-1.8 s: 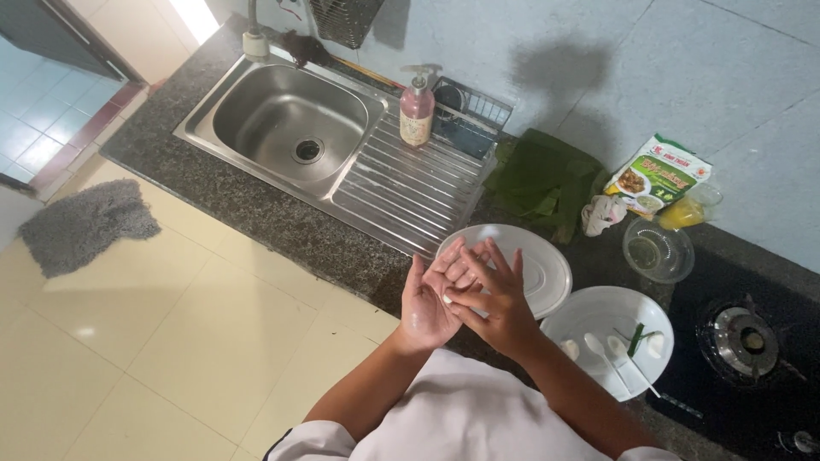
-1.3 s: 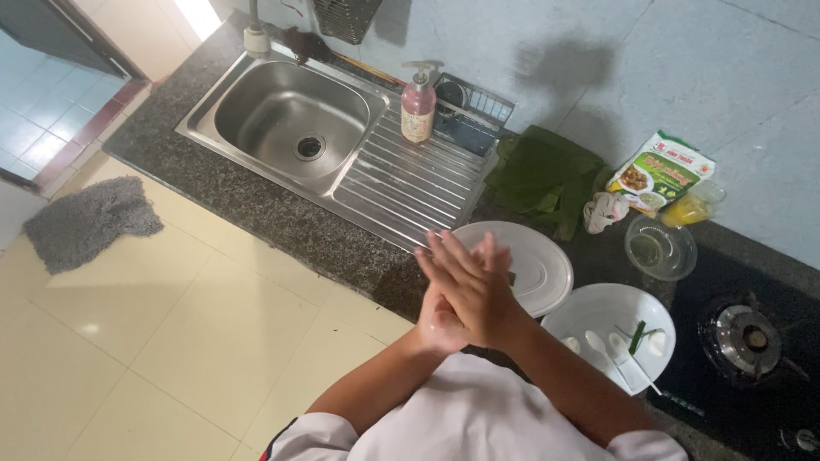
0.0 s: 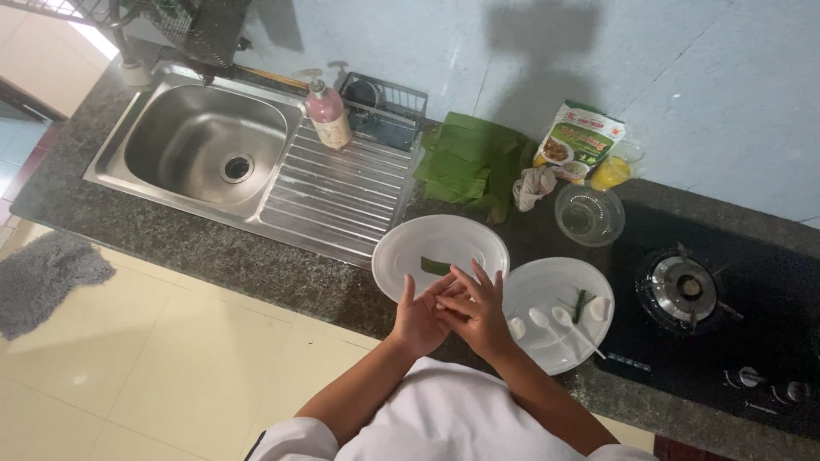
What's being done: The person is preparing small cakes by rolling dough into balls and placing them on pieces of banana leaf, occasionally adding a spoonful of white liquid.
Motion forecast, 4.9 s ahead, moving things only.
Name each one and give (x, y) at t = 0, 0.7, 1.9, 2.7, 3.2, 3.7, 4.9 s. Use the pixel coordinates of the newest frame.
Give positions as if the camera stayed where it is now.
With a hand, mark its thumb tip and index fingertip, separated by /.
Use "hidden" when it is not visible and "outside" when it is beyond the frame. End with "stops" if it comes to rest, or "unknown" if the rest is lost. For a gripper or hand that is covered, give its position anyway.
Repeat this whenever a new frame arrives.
small white dough ball: (449, 306) (519, 287) (520, 286) (445, 275) (415, 282) (380, 290) (465, 289)
small banana leaf piece: (436, 266) (440, 272) (442, 264) (423, 273) (391, 279) (386, 285) (465, 290)
left hand: (405, 273)/(458, 272) (428, 266)/(414, 266) (434, 256)/(430, 262) (408, 262)/(413, 255) (381, 273)/(391, 262) (369, 277)/(384, 266) (454, 282)/(462, 276)
right hand: (439, 312)/(437, 299) (518, 288)/(519, 285) (521, 288)/(519, 286) (445, 279)/(452, 271) (388, 288)/(388, 288) (398, 292)/(383, 287) (568, 327)/(576, 322)

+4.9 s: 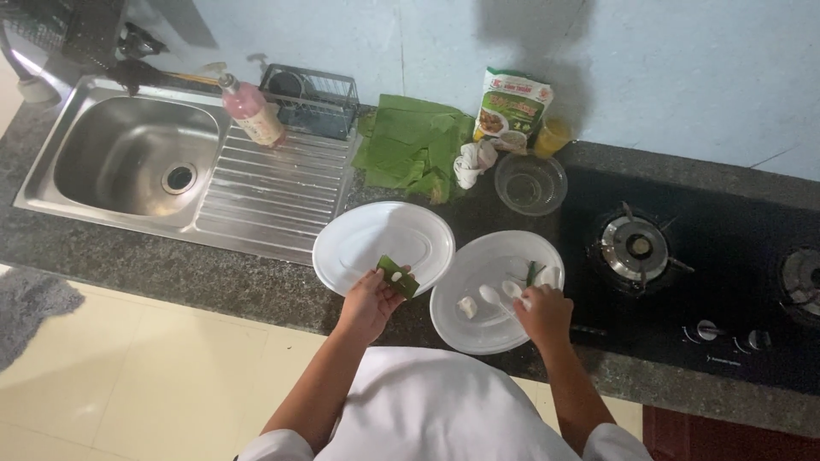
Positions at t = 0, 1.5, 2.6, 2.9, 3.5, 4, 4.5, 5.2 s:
small white dough ball: (396, 275) hidden hidden hidden (418, 260) (419, 261) (416, 264) hidden
small banana leaf piece: (397, 277) (428, 281) (417, 268) (412, 267) (413, 257) (415, 261) stops
white plastic spoon: (502, 306) (443, 295) (438, 284) (434, 282) (425, 283) (435, 282) (444, 281) (438, 285)
left hand: (382, 269)/(394, 263) (413, 271)/(426, 270) (405, 270)/(413, 267) (400, 271)/(410, 266) (409, 269)/(408, 264) (412, 267)/(411, 261) (402, 266)/(404, 264) (411, 265)/(413, 261)
right hand: (516, 303)/(524, 297) (456, 310)/(443, 298) (449, 307)/(438, 289) (444, 306)/(435, 286) (431, 309)/(427, 279) (448, 303)/(435, 282) (456, 304)/(442, 280) (458, 308)/(437, 288)

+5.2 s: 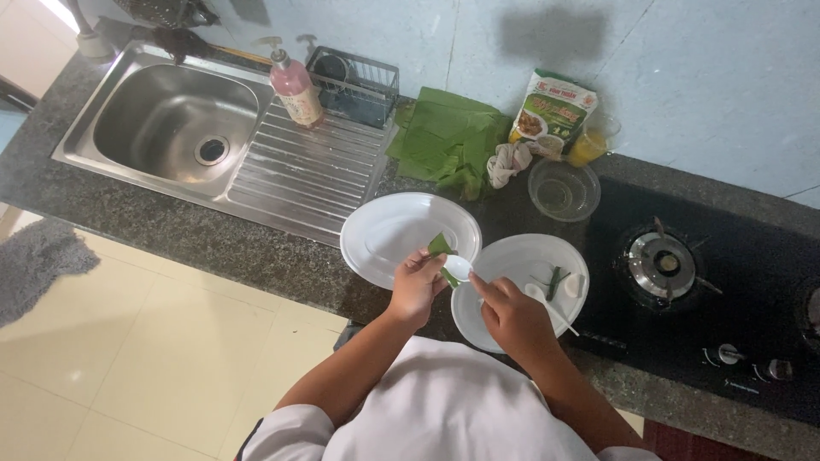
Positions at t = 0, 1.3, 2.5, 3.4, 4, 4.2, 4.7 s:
small white dough ball: hidden (453, 269) (437, 263) (434, 246) stops
small banana leaf piece: (442, 255) (453, 271) (437, 264) (434, 246) stops
white plastic spoon: (469, 275) (475, 272) (573, 248) (609, 136) stops
left hand: (443, 254)/(444, 250) (439, 260)/(453, 256) (421, 254)/(441, 252) (403, 235)/(430, 233) stops
right hand: (489, 299)/(471, 278) (492, 291)/(479, 273) (579, 265)/(581, 263) (616, 142)/(621, 147) (617, 145)/(620, 149) (617, 144)/(621, 147) (617, 146)/(615, 153)

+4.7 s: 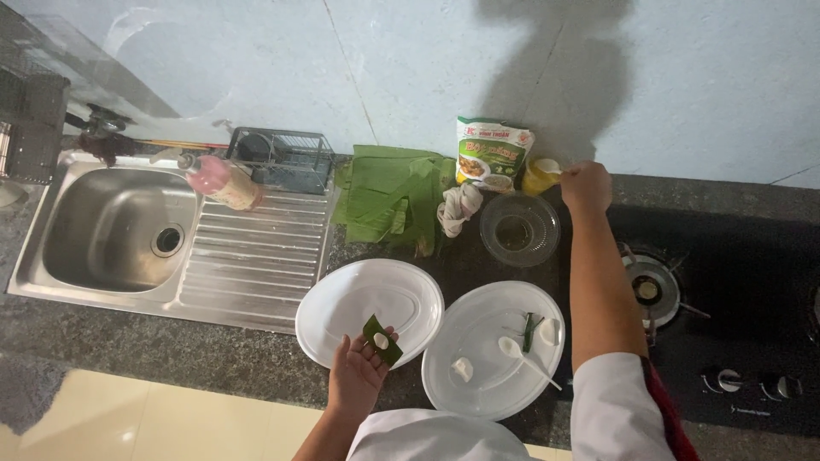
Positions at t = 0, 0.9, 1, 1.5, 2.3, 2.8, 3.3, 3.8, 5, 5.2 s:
small white dough ball: (381, 341) (381, 341) (382, 340) (382, 341) (395, 351) (404, 343) (397, 355) (399, 370) stops
small banana leaf piece: (382, 341) (382, 342) (383, 342) (384, 341) (397, 352) (407, 346) (400, 360) (401, 374) stops
white plastic spoon: (559, 170) (550, 172) (550, 171) (558, 166) (447, 341) (421, 385) (420, 388) (425, 386) (432, 389) (434, 389)
left hand: (346, 337)/(377, 323) (347, 338)/(378, 324) (348, 338)/(379, 323) (349, 338)/(380, 322) (387, 350)/(397, 339) (392, 349)/(403, 338) (387, 359)/(395, 353) (390, 371)/(401, 362) (393, 372)/(406, 352) (394, 368)/(405, 349)
right hand: (567, 175)/(566, 184) (561, 177)/(561, 187) (557, 176)/(555, 187) (571, 174)/(564, 178) (474, 351)/(470, 339) (452, 388)/(442, 386) (449, 389)/(441, 394) (451, 389)/(444, 393) (457, 391)/(449, 396) (460, 387)/(453, 392)

